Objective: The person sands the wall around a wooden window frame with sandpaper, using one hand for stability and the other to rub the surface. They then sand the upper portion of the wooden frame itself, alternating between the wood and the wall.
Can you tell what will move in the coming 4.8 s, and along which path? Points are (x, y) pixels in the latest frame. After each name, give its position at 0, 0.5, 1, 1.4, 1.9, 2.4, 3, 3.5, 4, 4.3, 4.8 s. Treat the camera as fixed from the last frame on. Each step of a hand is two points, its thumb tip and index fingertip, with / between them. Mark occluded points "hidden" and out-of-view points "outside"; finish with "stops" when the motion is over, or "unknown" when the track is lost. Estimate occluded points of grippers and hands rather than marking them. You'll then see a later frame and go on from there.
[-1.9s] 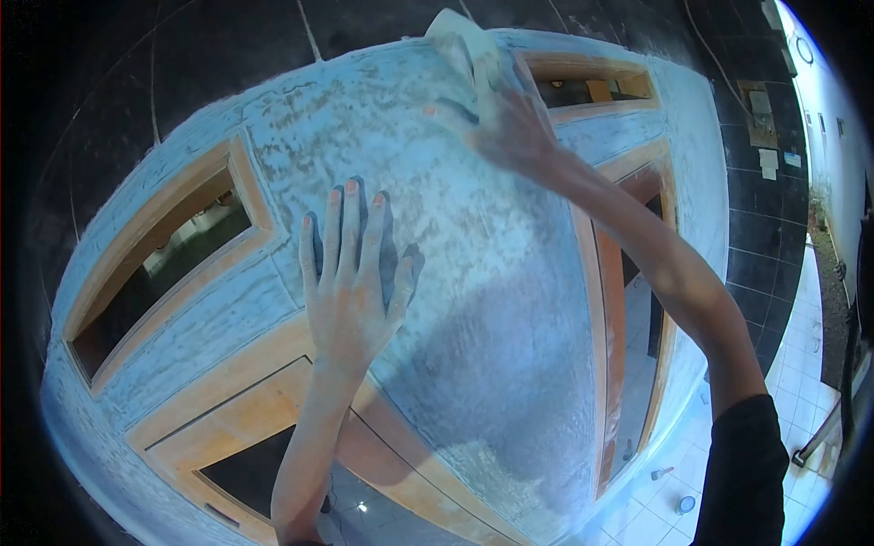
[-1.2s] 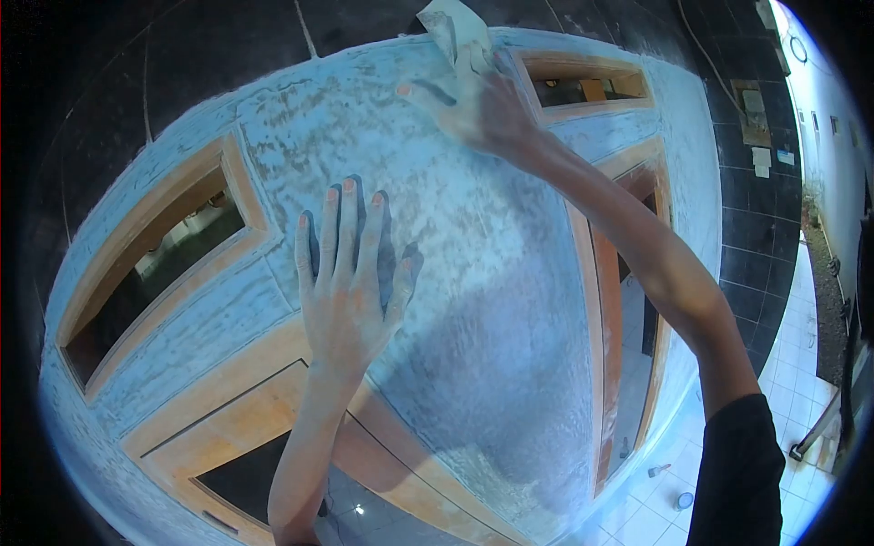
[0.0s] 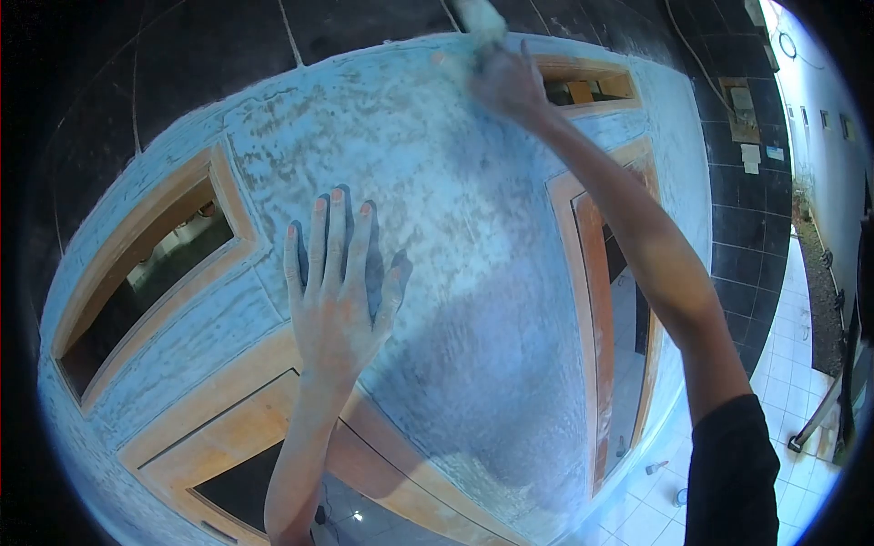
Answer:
pale sandpaper sheet: (479, 22) (474, 24) (451, 40) (439, 34) (437, 23) (375, 60) (452, 18) (405, 30) (451, 26) (461, 21) (407, 30)
right hand: (436, 73)/(475, 56) (427, 74)/(467, 74) (424, 91)/(462, 73) (405, 104)/(449, 58) (373, 85)/(414, 59) (351, 141)/(398, 76) (371, 58)/(416, 10) (352, 87)/(399, 46) (428, 55)/(430, 40) (439, 49)/(435, 39) (414, 68)/(416, 46)

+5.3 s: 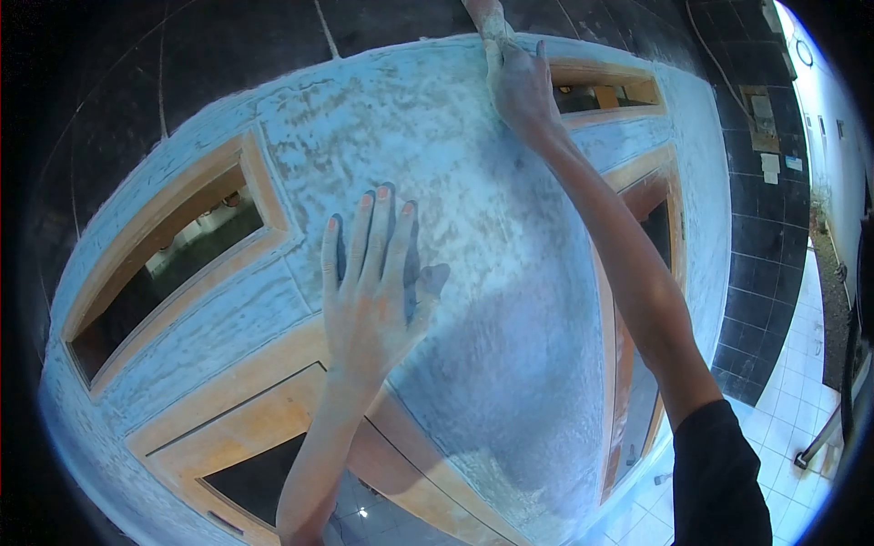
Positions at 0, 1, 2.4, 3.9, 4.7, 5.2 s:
pale sandpaper sheet: (489, 22) (428, 29) (437, 31) (340, 46) (375, 42) (429, 36)
left hand: (424, 271)/(407, 204) (426, 275)/(405, 207) (434, 275)/(404, 208) (373, 341)/(350, 278) stops
right hand: (477, 66)/(467, 46) (434, 59)/(440, 43) (425, 63)/(423, 46) (323, 84)/(330, 81) (341, 94)/(343, 82) (392, 78)/(388, 63)

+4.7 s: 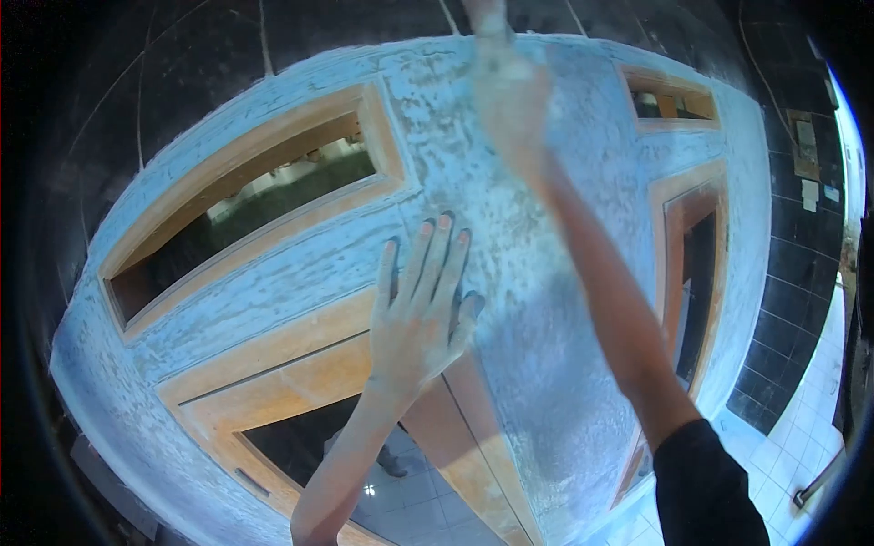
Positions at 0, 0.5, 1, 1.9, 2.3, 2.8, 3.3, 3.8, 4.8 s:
pale sandpaper sheet: (489, 27) (534, 31) (539, 30) (393, 37) (487, 28) (458, 34) (407, 65) (410, 157) (263, 288)
right hand: (454, 68)/(454, 58) (499, 62)/(493, 49) (547, 57)/(551, 38) (415, 50)/(419, 51) (475, 54)/(467, 58) (442, 69)/(449, 59) (458, 101)/(440, 76) (459, 204)/(451, 168) (528, 384)/(544, 352)

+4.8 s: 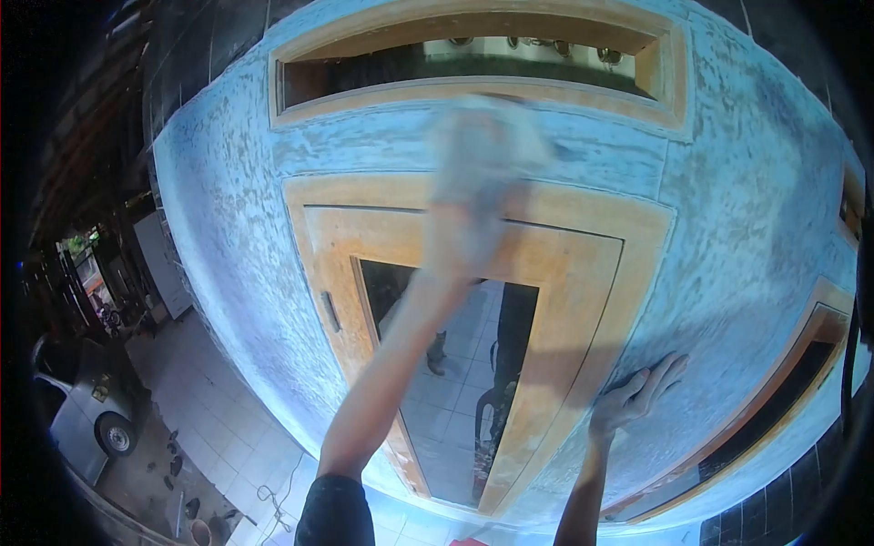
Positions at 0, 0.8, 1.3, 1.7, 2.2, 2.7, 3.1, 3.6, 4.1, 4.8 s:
pale sandpaper sheet: (492, 134) (475, 182) (381, 151) (337, 139) (438, 136) (414, 97) (513, 113) (437, 131) (340, 6) outside
left hand: (507, 188)/(521, 147) (453, 217)/(473, 177) (386, 202)/(385, 155) (353, 162)/(347, 132) (432, 161)/(437, 125) (434, 151)/(443, 108) (502, 180)/(521, 142) (423, 170)/(445, 142) (352, 18)/(357, 9) (400, 8)/outside
right hand: (646, 371)/(673, 352) (562, 362)/(582, 335) (545, 345)/(550, 313) (558, 308)/(539, 286) (572, 238)/(561, 187) (583, 240)/(588, 184) (606, 238)/(617, 180) (614, 239)/(621, 184) (608, 242)/(616, 187) (630, 8)/outside

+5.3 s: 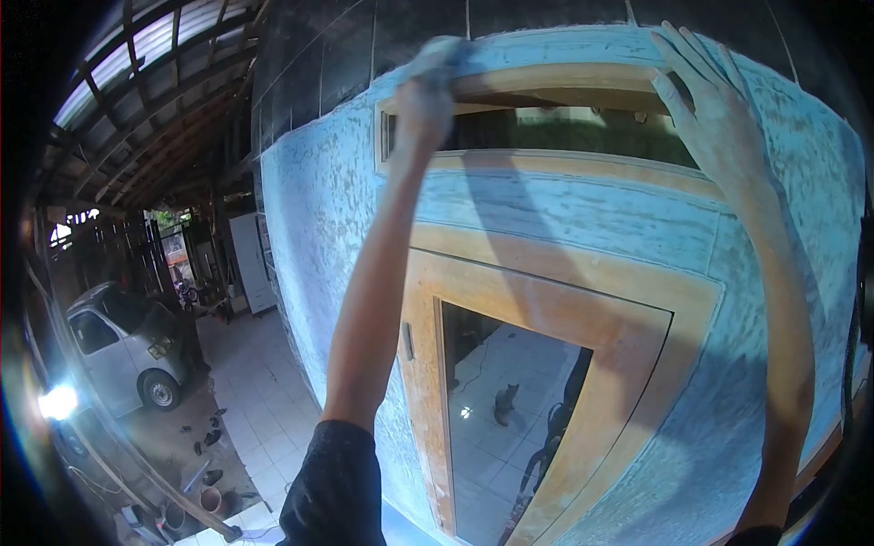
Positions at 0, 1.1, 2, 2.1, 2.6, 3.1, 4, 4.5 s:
pale sandpaper sheet: (437, 59) (427, 67) (419, 66) (407, 67) (462, 70) (409, 68) (368, 93) (389, 88)
left hand: (454, 68)/(458, 55) (441, 82)/(451, 69) (434, 77)/(433, 64) (429, 76)/(436, 62) (459, 92)/(471, 80) (431, 73)/(429, 63) (377, 107)/(381, 100) (397, 98)/(398, 81)
right hand: (658, 79)/(658, 30) (652, 92)/(645, 41) (658, 95)/(656, 48) (655, 93)/(649, 46) (655, 85)/(651, 46) (667, 85)/(666, 50) (664, 94)/(666, 55) (664, 94)/(666, 57)

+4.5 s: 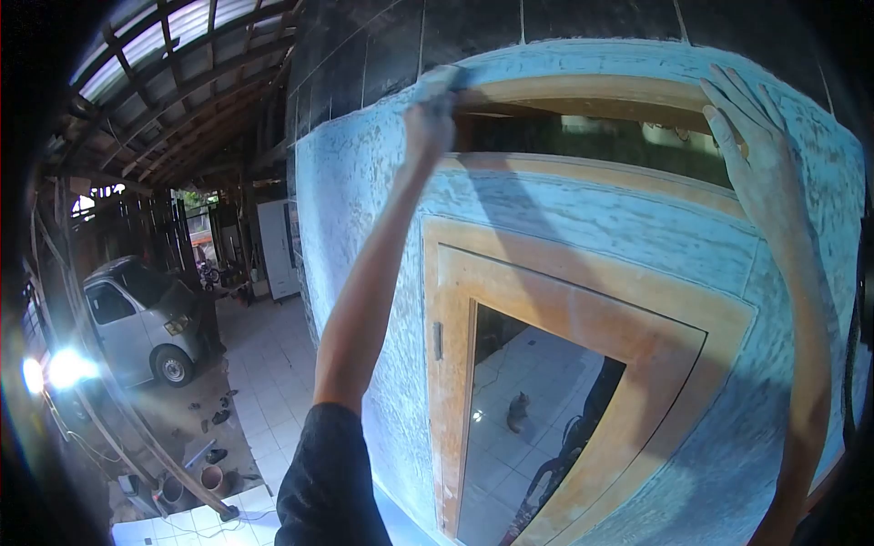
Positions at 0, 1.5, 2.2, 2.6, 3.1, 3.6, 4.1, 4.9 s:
pale sandpaper sheet: (438, 85) (520, 78) (605, 81) (640, 79) (689, 71) (576, 42) (584, 53) (640, 79)
left hand: (446, 95)/(448, 79) (524, 94)/(536, 79) (603, 102)/(620, 82) (628, 106)/(647, 84) (689, 107)/(715, 92) (606, 75)/(620, 40) (598, 83)/(617, 58) (643, 117)/(664, 83)
right hand: (713, 116)/(715, 79) (719, 111)/(721, 77) (772, 95)/(771, 70) (789, 102)/(784, 74) (814, 123)/(803, 95) (835, 153)/(823, 122) (827, 166)/(812, 155) (840, 171)/(822, 159)

